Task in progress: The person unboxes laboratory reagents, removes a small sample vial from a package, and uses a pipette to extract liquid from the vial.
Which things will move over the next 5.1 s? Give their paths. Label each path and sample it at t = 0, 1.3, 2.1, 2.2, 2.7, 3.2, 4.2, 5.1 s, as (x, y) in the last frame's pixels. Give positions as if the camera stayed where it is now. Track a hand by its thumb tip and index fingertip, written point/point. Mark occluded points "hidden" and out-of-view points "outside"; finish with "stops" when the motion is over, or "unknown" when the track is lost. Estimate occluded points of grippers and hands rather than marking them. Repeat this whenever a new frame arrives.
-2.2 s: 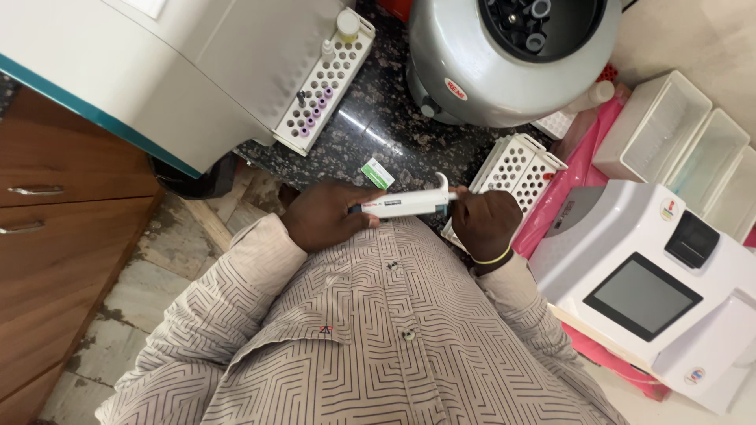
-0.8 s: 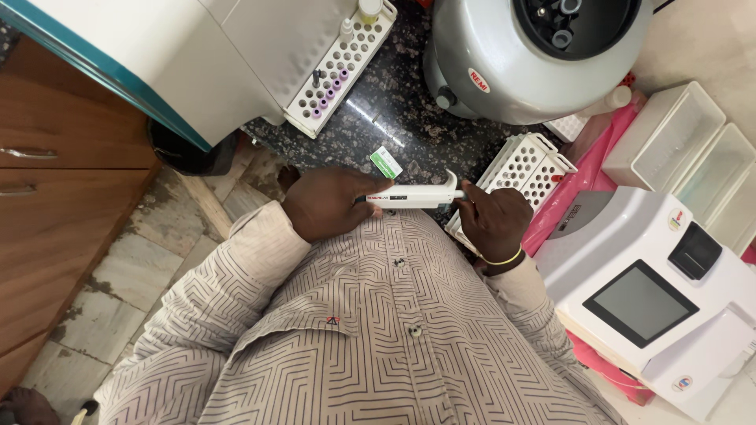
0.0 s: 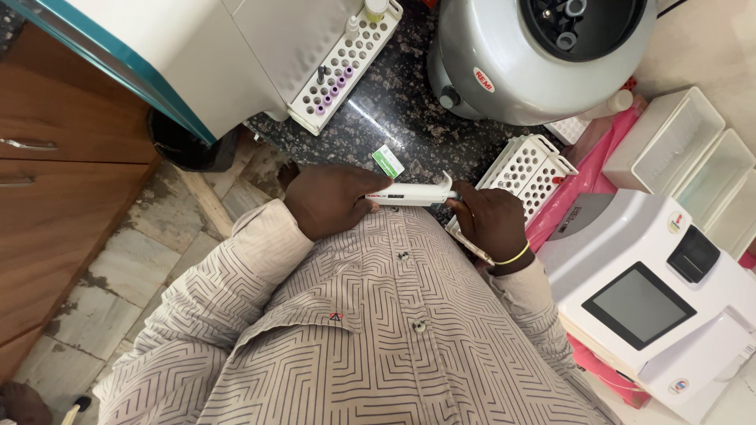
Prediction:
white and blue micropipette: (405, 195) (409, 200) (458, 209) (495, 201) (554, 196) (560, 186) (526, 214) (481, 176)
clear pipette tip: hidden hidden hidden hidden hidden (409, 152) (392, 189) (329, 148)
left hand: (372, 207)/(389, 179) (379, 211)/(391, 184) (424, 219)/(436, 186) (415, 182)/(426, 161) (374, 118)/(382, 115) (413, 156)/(419, 154) (390, 193)/(392, 203) (321, 153)/(320, 121)
right hand: (448, 200)/(456, 184) (452, 206)/(458, 188) (480, 233)/(476, 191) (508, 225)/(507, 189) (556, 214)/(581, 182) (564, 195)/(593, 168) (522, 226)/(542, 210) (501, 180)/(518, 156)

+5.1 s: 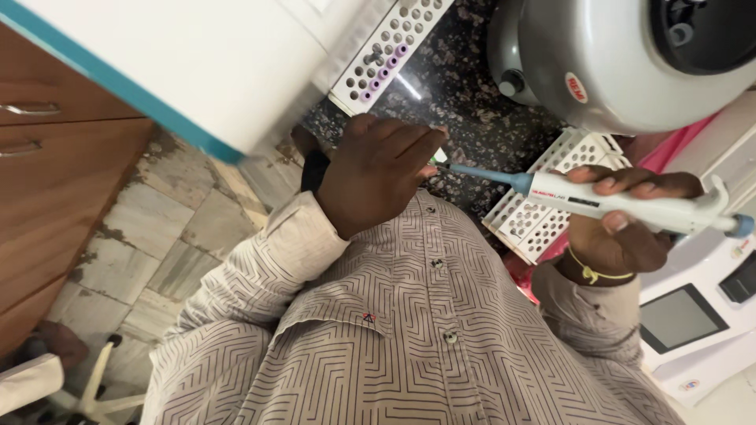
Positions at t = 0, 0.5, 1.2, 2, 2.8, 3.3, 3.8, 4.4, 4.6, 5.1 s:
white and blue micropipette: (605, 204) (603, 205) (694, 315) (685, 364) (703, 361) (753, 312) outside outside outside outside
clear pipette tip: (438, 165) (487, 132) (589, 228) (594, 281) (609, 272) (601, 213) (566, 171) (545, 175) (536, 181) (502, 191)
small clear sample vial: hidden hidden hidden (519, 218) (564, 204) (556, 164) (497, 171) (498, 180) (497, 181) (489, 186)
left hand: (434, 173)/(440, 142) (409, 178)/(426, 138) (478, 190)/(491, 164) (515, 218)/(528, 213) (554, 205)/(569, 201) (552, 158)/(554, 147) (500, 157)/(510, 154) (506, 169)/(517, 169) (509, 172)/(523, 163) (516, 174)/(530, 165)
right hand: (630, 212)/(659, 192) (604, 210)/(642, 198) (729, 343)/(753, 342) outside/(733, 395) outside/(749, 389) outside outside outside outside outside

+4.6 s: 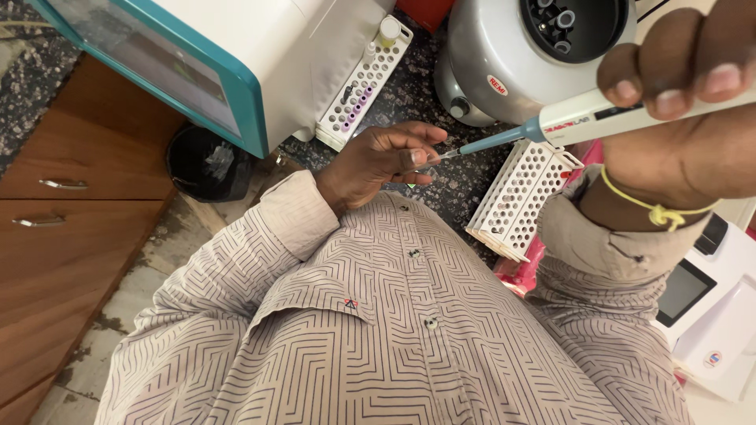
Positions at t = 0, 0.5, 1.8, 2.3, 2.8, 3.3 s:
white and blue micropipette: (626, 110) (579, 102) (577, 103) (577, 106) (578, 105) hidden
clear pipette tip: (444, 156) (422, 169) (424, 171) (424, 172) (426, 173) hidden
right hand: outside/(708, 88) outside/(650, 65) (749, 49)/(642, 68) (749, 55)/(641, 73) (744, 58)/(643, 74) unknown

